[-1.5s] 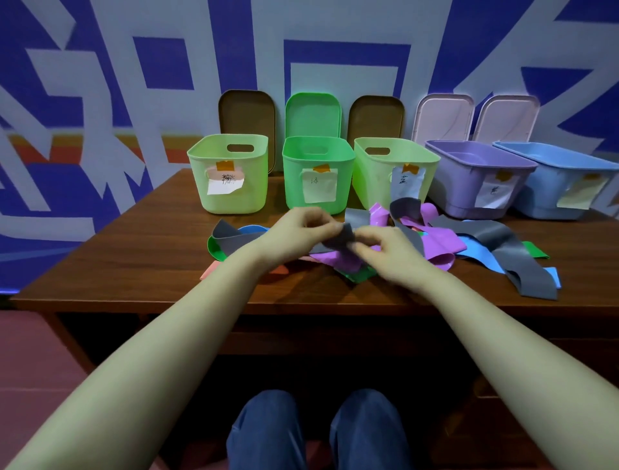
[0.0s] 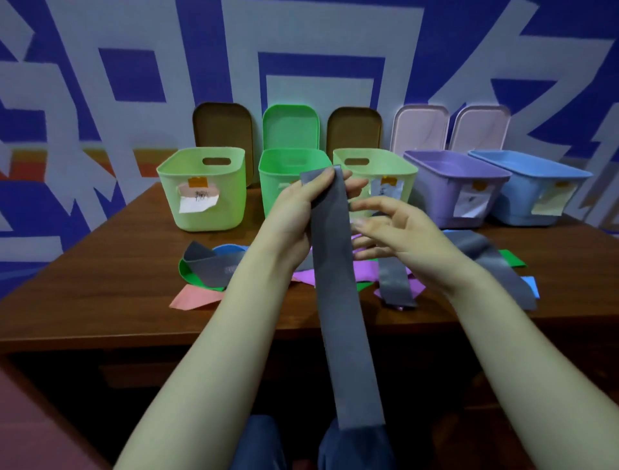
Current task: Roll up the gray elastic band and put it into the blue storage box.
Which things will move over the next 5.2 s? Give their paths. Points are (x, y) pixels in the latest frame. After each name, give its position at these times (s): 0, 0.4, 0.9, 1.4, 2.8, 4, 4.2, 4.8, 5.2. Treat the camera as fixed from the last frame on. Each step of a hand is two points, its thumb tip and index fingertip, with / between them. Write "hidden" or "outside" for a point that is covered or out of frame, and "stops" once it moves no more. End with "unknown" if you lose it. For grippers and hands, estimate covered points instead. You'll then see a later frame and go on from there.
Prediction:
gray elastic band: (341, 296) (339, 299) (338, 296) (334, 271) (328, 243) (297, 247) hidden hidden hidden
gray elastic band: (393, 273) (389, 258) (387, 247) (399, 200) (313, 159) (339, 154) (332, 152) (335, 158) (380, 166)
left hand: (333, 175)/(350, 179) (340, 208)/(353, 213) (334, 202)/(349, 207) (322, 171)/(341, 175) (300, 44)/(333, 61) (287, 43)/(351, 85) (291, 47)/(357, 92) (287, 52)/(364, 109) (356, 88)/(405, 124)
right hand: (351, 221)/(346, 211) (384, 309)/(390, 297) (393, 272)/(397, 277) (420, 153)/(419, 156) (328, 100)/(320, 66) (328, 89)/(332, 76) (330, 87)/(333, 75) (329, 102)/(330, 86) (373, 109)/(377, 97)

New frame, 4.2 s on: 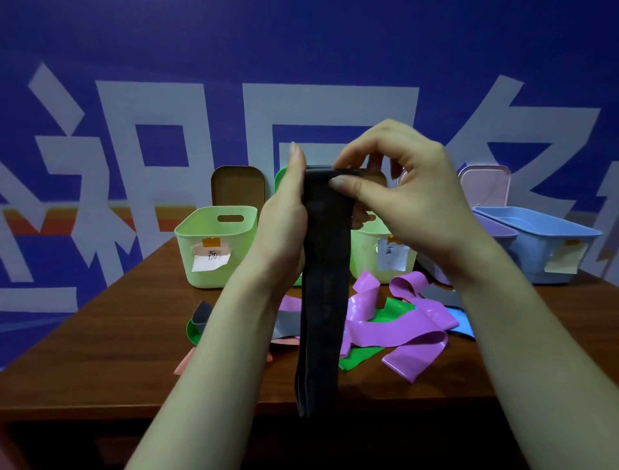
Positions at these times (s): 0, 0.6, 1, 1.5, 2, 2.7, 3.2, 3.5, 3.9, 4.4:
gray elastic band: (326, 291) (326, 292) (354, 298) (393, 322) (437, 329) (429, 328) (412, 321) (403, 316) (369, 286) (316, 242)
gray elastic band: (441, 296) (441, 296) (441, 296) (441, 296) (511, 328) (513, 329) (500, 299) (482, 287) (494, 238) (369, 272)
left hand: (299, 146)/(357, 180) (295, 150)/(364, 195) (356, 180)/(403, 205) (391, 218)/(427, 244) (424, 223)/(478, 258) (411, 222)/(463, 250) (390, 213)/(429, 236) (379, 207)/(419, 231) (334, 174)/(376, 193) (297, 136)/(334, 157)
right hand: (332, 177)/(335, 168) (332, 188)/(333, 174) (372, 197)/(375, 187) (449, 255)/(446, 252) (525, 331)/(539, 316) (517, 322)/(517, 316) (489, 259)/(491, 253) (473, 247)/(474, 233) (482, 155)/(482, 146) (385, 153)/(383, 141)

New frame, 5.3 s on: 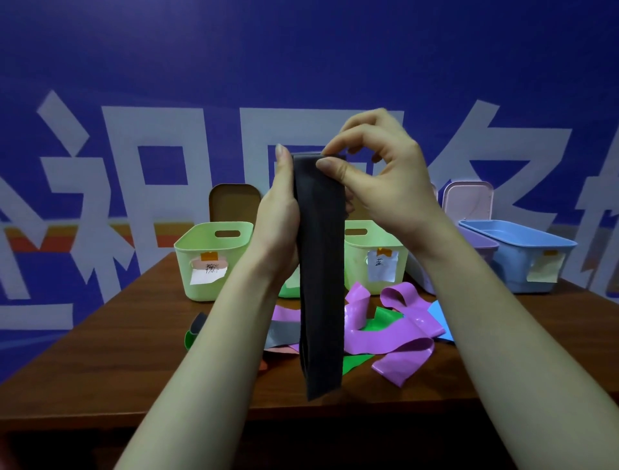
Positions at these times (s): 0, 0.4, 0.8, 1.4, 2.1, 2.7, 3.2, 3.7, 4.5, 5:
gray elastic band: (322, 276) (315, 283) (276, 299) (207, 366) (220, 355) (209, 344) (194, 316) (206, 293) hidden hidden
gray elastic band: (280, 334) (280, 334) (280, 334) (280, 334) (292, 332) (277, 274) (261, 230) (258, 272) (246, 300) (230, 320)
left hand: (287, 147)/(337, 168) (284, 153)/(337, 179) (252, 166)/(314, 193) (203, 235)/(242, 260) (223, 249)/(260, 276) (204, 235)/(247, 262) (175, 197)/(230, 224) (188, 172)/(227, 194) (216, 169)/(281, 200) (218, 180)/(273, 206)
right hand: (321, 161)/(325, 155) (317, 168)/(322, 143) (289, 183)/(279, 180) (245, 243)/(234, 256) (317, 326)/(330, 322) (300, 256)/(301, 252) (307, 147)/(309, 141) (266, 167)/(260, 158) (252, 183)/(255, 175) (250, 208)/(248, 203)

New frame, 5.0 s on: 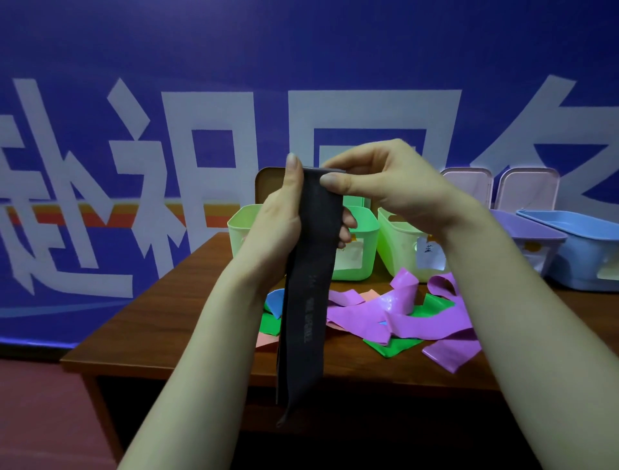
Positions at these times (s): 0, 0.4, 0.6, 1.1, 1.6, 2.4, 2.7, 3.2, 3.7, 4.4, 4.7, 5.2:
gray elastic band: (309, 286) (331, 273) (340, 275) (360, 249) (362, 262) (351, 259) (372, 267) (373, 274) (363, 271) (377, 270) (379, 261) (378, 267)
left hand: (296, 153)/(347, 180) (353, 227)/(354, 208) (356, 244)/(358, 229) (376, 254)/(372, 228) (359, 174)/(360, 158) (346, 174)/(346, 147) (354, 163)/(359, 167) (363, 168)/(362, 198) (358, 180)/(358, 189) (370, 206)/(369, 178) (370, 215)/(360, 182) (371, 169)/(379, 201)
right hand: (324, 181)/(318, 178) (337, 167)/(337, 155) (347, 169)/(346, 161) (372, 156)/(374, 147) (374, 169)/(371, 153) (370, 189)/(365, 159) (379, 191)/(375, 162) (378, 200)/(374, 179) (383, 187)/(369, 166) (387, 201)/(376, 183) (384, 208)/(378, 181) (390, 208)/(389, 178)

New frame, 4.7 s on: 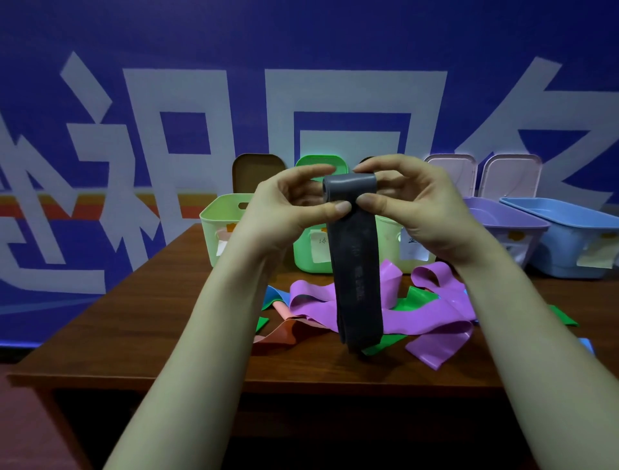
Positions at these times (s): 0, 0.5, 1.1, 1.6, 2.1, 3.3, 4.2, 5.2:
gray elastic band: (356, 260) (354, 267) (355, 271) (349, 267) (351, 253) (353, 243) (358, 240) (357, 222)
left hand: (348, 208)/(337, 169) (347, 155)/(357, 192) (362, 193)/(361, 189) (360, 195)/(357, 194) (349, 200)/(354, 181) (359, 201)/(357, 193) (363, 220)/(348, 169) (358, 214)/(354, 185)
right hand: (363, 200)/(356, 168) (369, 199)/(368, 165) (369, 217)/(376, 187) (369, 222)/(373, 196) (362, 220)/(357, 183) (361, 218)/(356, 183) (381, 195)/(361, 183) (370, 237)/(366, 183)

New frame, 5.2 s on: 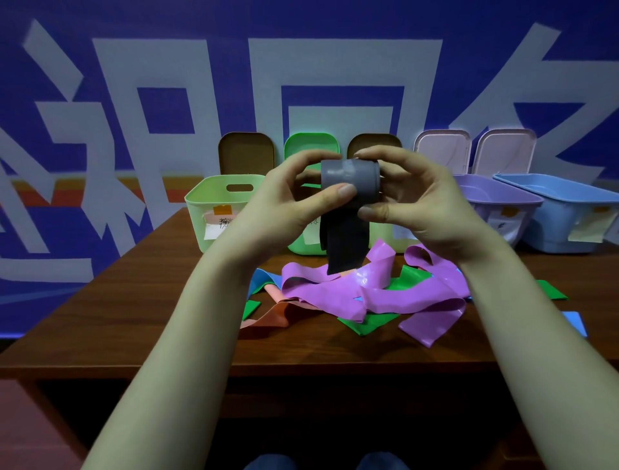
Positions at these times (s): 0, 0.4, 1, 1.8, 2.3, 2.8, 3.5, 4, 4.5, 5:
gray elastic band: (348, 199) (343, 190) (352, 193) (363, 183) (363, 183) (368, 182) (369, 183) (372, 181) (368, 181) (443, 182)
left hand: (350, 190)/(344, 159) (346, 187)/(332, 140) (351, 205)/(332, 141) (359, 195)/(345, 152) (354, 210)/(344, 146) (358, 218)/(345, 137) (361, 197)/(354, 157) (369, 211)/(357, 147) (356, 223)/(356, 147) (436, 193)/(423, 150)
right hand: (362, 214)/(358, 157) (357, 208)/(352, 151) (362, 202)/(362, 149) (374, 219)/(373, 150) (389, 208)/(369, 153) (391, 201)/(380, 144) (383, 219)/(380, 150) (401, 202)/(378, 143) (389, 218)/(388, 143) (461, 214)/(460, 152)

